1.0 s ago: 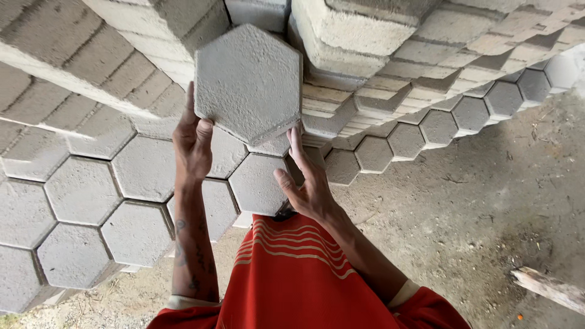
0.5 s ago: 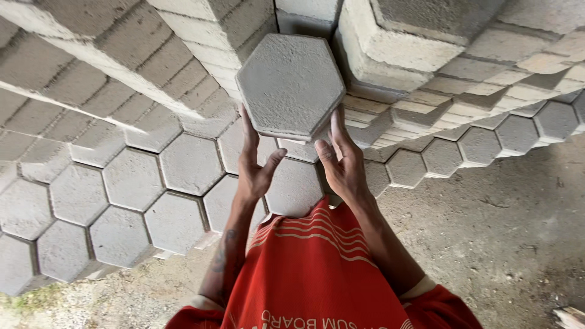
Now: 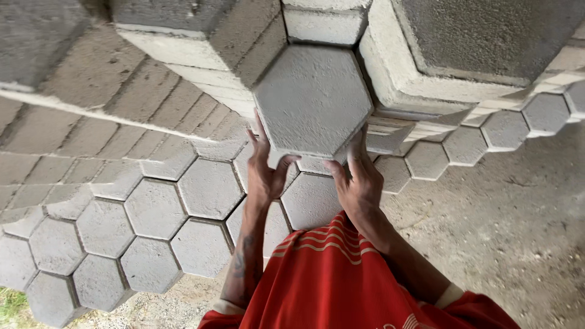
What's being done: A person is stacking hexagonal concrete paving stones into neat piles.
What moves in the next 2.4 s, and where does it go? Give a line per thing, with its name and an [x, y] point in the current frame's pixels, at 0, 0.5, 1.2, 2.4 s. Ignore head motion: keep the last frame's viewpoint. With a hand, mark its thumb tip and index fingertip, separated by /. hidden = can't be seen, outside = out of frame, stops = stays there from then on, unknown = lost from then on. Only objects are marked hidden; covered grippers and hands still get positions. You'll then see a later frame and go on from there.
left hand: [302, 154]/[257, 116] [306, 165]/[262, 122] [331, 245]/[331, 233] [352, 204]/[355, 212]
right hand: [325, 162]/[355, 132] [327, 166]/[355, 138] [405, 269]/[408, 251] [367, 169]/[368, 172]

